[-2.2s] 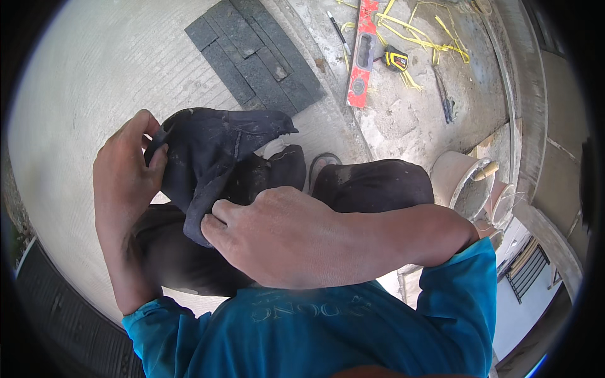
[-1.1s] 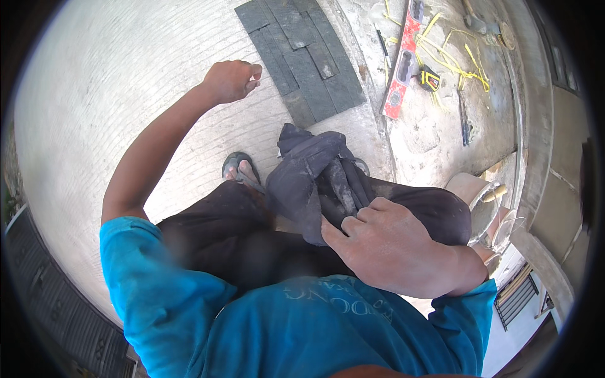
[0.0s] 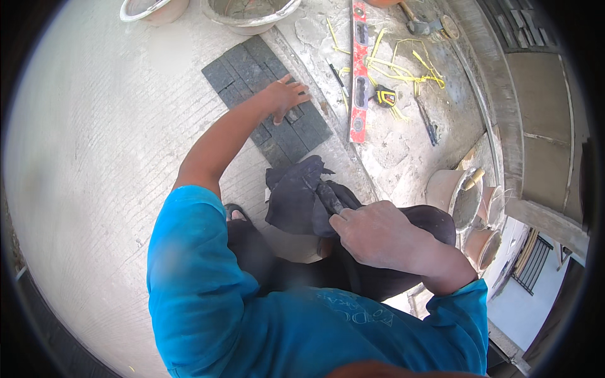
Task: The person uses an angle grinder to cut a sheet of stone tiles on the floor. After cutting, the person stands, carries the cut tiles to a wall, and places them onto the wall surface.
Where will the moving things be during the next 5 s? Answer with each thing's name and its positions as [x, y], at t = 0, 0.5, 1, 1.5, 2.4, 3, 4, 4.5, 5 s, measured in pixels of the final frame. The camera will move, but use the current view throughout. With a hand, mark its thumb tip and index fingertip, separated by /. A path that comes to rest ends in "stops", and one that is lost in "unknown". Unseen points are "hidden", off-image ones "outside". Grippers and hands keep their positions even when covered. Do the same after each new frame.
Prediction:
dark grey stone tile sheet: [267, 102] [267, 102] [259, 112] [256, 132] [271, 129] [254, 151] [224, 151] [232, 119] [236, 119]
dark cloth rag with white lining: [304, 196] [316, 199] [313, 213] [331, 215] [357, 219] [327, 232] [313, 208] stops
left hand: [271, 123]/[305, 100] [295, 121]/[333, 102] [298, 157]/[340, 132] [313, 206]/[331, 158] [350, 216]/[343, 164] [341, 206]/[321, 163] [173, 140]/[178, 150] [194, 108]/[194, 120] [210, 113]/[199, 125]
right hand: [352, 237]/[353, 231] [423, 303]/[422, 291] [406, 337]/[409, 325] [382, 324]/[381, 316] [431, 303]/[429, 298] [422, 306]/[422, 303] [248, 144]/[247, 138] [259, 111]/[260, 104] [256, 112]/[266, 102]

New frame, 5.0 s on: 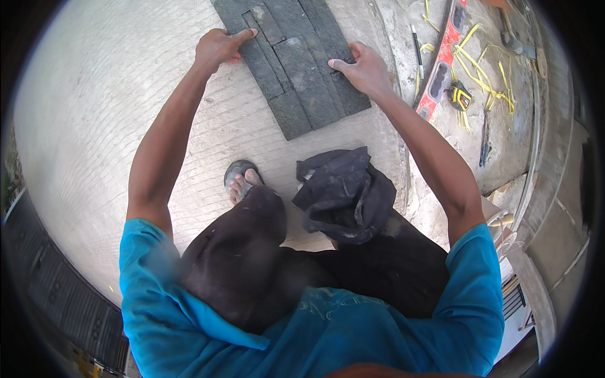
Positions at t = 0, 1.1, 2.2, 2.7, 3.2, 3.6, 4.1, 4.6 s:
dark grey stone tile sheet: [289, 52] [303, 58] [292, 34] stops
dark cloth rag with white lining: [344, 195] [344, 195] [342, 149] [341, 142] [344, 153] [354, 157] [339, 152] [332, 158]
left hand: [257, 36]/[234, 49] [271, 45]/[246, 54] [297, 158]/[310, 162] [296, 158]/[306, 162] [314, 169]/[328, 178] [342, 214]/[343, 210] [297, 183]/[315, 191] [293, 303]/[299, 259]
right hand: [333, 60]/[349, 51] [365, 109]/[368, 83] [332, 104]/[345, 85] [298, 113]/[277, 93] [336, 94]/[320, 77] [358, 148]/[349, 143] [322, 128]/[310, 126] [305, 315]/[316, 246]

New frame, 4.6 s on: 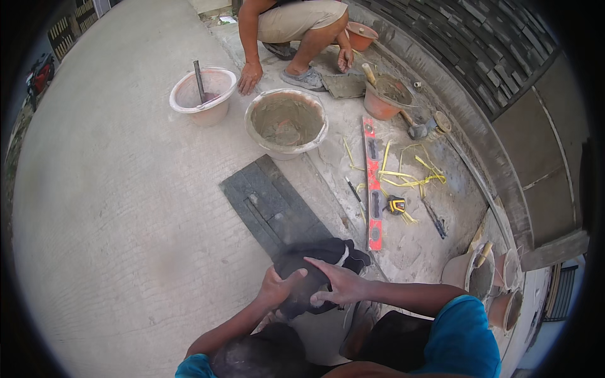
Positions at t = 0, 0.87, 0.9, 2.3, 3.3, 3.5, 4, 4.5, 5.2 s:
dark cloth rag with white lining: [317, 269] [314, 259] [315, 251] [298, 188] [296, 176] [295, 171] [304, 183] [300, 181] [296, 184]
left hand: [304, 271]/[302, 265] [297, 258]/[275, 239] [307, 262]/[287, 239] [295, 254]/[276, 224] [285, 243]/[267, 214] [282, 241]/[265, 213] [288, 244]/[270, 216] [289, 246]/[272, 219] [290, 249]/[273, 221]
right hand: [313, 291]/[306, 260] [332, 261]/[334, 256] [331, 258]/[332, 255] [267, 176]/[258, 168] [267, 176]/[257, 170] [269, 173]/[263, 165] [282, 187]/[274, 177] [278, 187]/[267, 182] [275, 187]/[267, 182]

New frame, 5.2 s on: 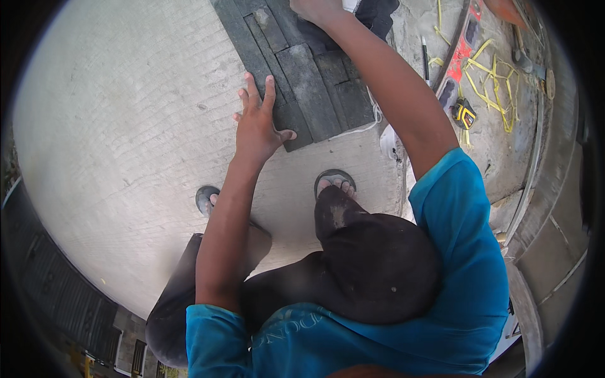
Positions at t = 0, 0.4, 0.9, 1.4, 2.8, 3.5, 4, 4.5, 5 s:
dark cloth rag with white lining: [352, 17] [395, 80] [395, 80] [401, 96] outside [396, 63] [400, 82] [378, 147] [351, 98]
left hand: [293, 137]/[274, 77] [301, 146]/[282, 85] [302, 149]/[284, 88] [306, 149]/[288, 89] [297, 141]/[276, 68] [302, 148]/[283, 83] [307, 154]/[288, 92] unknown
right hand: [299, 7]/outside [350, 102]/[337, 82] [342, 73]/[329, 62] [363, 112]/[348, 103] outside [335, 44]/[319, 31] [354, 86]/[336, 68] [352, 112]/[350, 82] [297, 79]/[286, 71]

